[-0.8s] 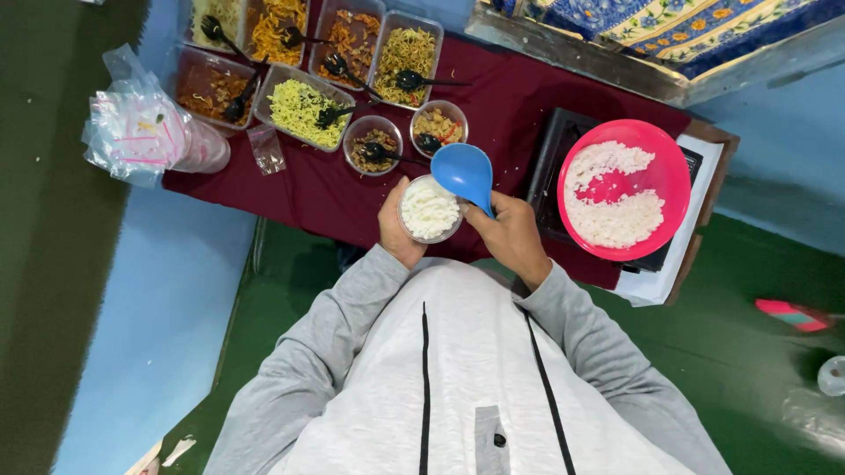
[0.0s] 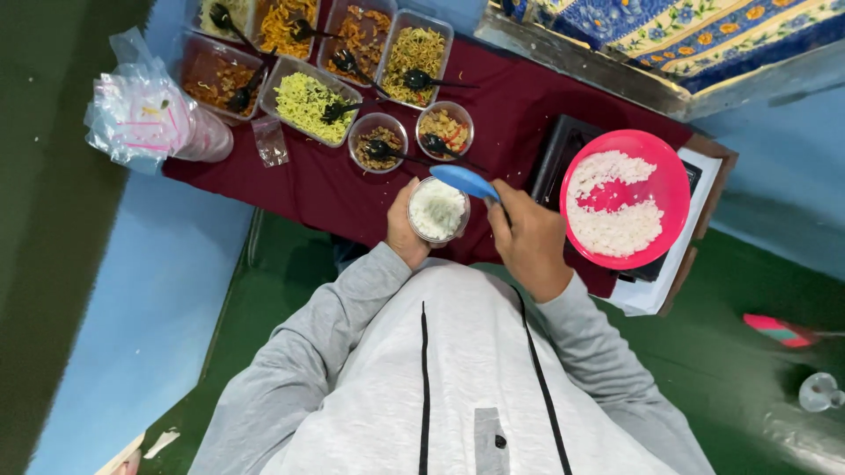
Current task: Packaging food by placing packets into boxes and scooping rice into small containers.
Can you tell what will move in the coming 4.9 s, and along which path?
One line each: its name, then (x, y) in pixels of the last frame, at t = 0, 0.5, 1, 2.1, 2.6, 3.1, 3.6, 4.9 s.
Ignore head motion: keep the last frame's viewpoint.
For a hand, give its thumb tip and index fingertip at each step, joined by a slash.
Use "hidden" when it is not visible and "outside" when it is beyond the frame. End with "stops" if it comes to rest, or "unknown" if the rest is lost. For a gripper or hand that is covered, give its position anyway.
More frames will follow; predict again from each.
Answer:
small clear cup of rice: (437, 210) (437, 213) (428, 206) (419, 226) (421, 225) (420, 218) (424, 216) (407, 211)
blue plastic rice paddle: (486, 193) (471, 217) (463, 230) (456, 220) (447, 232) (452, 226) stops
left hand: (417, 172)/(447, 187) (414, 174)/(434, 194) (403, 173)/(431, 189) (394, 191)/(417, 206) (396, 195)/(416, 210) (397, 187)/(420, 204) (401, 183)/(426, 200) (383, 183)/(409, 196)
right hand: (491, 205)/(487, 184) (477, 226)/(471, 208) (467, 240)/(463, 223) (464, 229)/(459, 214) (458, 234)/(448, 219) (459, 236)/(451, 221) (462, 221)/(442, 207) (461, 230)/(453, 222)

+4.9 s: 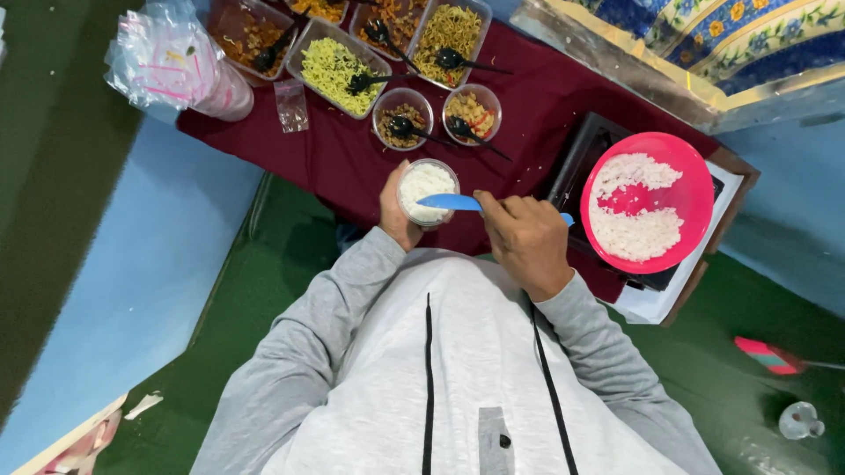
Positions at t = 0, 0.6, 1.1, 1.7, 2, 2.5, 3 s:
left hand: (407, 159)/(431, 177) (421, 166)/(437, 177) (414, 157)/(434, 178) (418, 165)/(427, 175) (419, 171)/(429, 179) (420, 169)/(427, 180) (419, 162)/(444, 177)

